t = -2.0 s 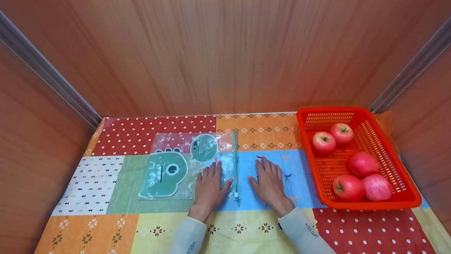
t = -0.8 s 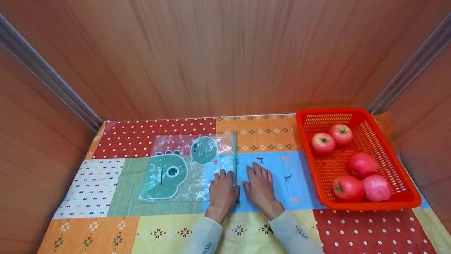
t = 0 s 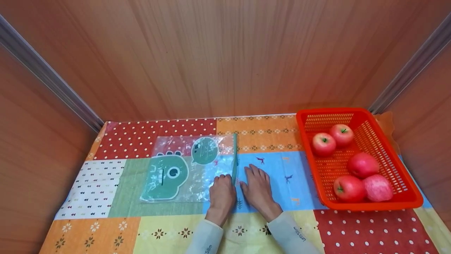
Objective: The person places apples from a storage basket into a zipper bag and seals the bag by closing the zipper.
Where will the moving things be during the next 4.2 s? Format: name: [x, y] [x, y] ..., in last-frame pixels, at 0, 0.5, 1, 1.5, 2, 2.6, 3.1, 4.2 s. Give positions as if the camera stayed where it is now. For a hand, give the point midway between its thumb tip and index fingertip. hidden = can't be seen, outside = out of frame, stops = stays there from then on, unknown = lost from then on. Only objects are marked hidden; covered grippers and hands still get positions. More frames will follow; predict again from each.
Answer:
clear zipper bag with green dinosaur print: [192, 169] [193, 169] [197, 169] [199, 170] stops
left hand: [228, 183] [230, 180] [233, 181] [235, 179] [233, 173] [229, 170] [226, 167] [226, 168]

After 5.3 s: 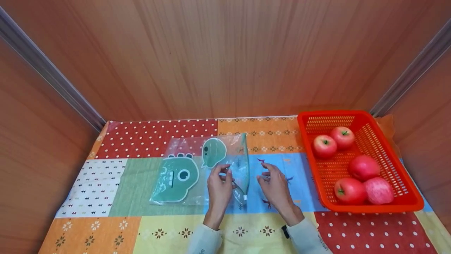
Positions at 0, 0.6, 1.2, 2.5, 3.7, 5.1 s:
right hand: [256, 170] [266, 171] [280, 170] [312, 159] [325, 150] [318, 147]

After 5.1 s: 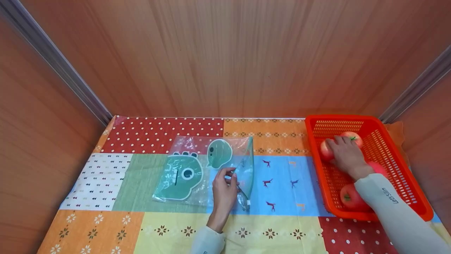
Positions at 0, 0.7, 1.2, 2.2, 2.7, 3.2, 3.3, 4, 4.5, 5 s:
red apple with green stem: [330, 150] [330, 151] [330, 152] [331, 158] [331, 162] [334, 169] [336, 169] [338, 159] [334, 155] [317, 159]
right hand: [325, 151] [325, 151] [325, 151] [323, 159] [323, 164] [323, 173] [325, 171] [334, 160] [332, 157] [314, 163]

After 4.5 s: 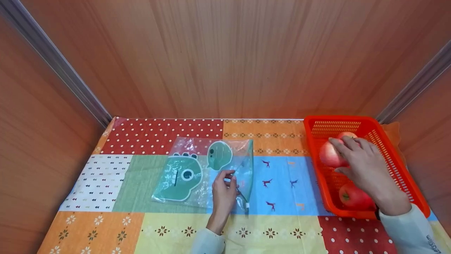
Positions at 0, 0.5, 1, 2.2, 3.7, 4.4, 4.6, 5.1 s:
red apple with green stem: [333, 155] [316, 158] [293, 169] [265, 177] [249, 175] [241, 172] stops
right hand: [331, 157] [313, 163] [289, 172] [258, 180] [242, 176] [240, 175] [240, 174] [246, 174]

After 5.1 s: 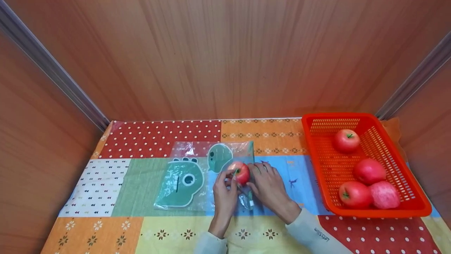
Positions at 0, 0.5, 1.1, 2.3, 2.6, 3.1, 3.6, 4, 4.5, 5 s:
right hand: [244, 175] [251, 173] [261, 172] [306, 168] [320, 168] [336, 173] [345, 186] [349, 195] stops

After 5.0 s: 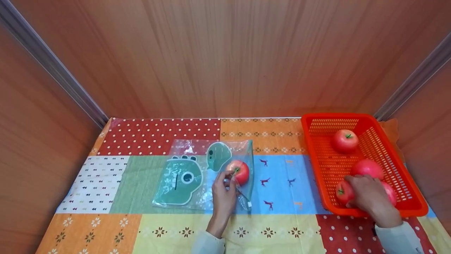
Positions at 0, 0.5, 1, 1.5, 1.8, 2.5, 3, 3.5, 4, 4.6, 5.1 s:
red apple with green stem: [350, 192] [347, 190] [341, 187] [338, 179] [337, 172] [317, 166] [291, 171] [273, 175] [265, 175] [259, 176] [255, 176]
right hand: [344, 193] [342, 192] [336, 188] [333, 180] [335, 175] [316, 168] [289, 174] [270, 176] [262, 176] [256, 176] [252, 176]

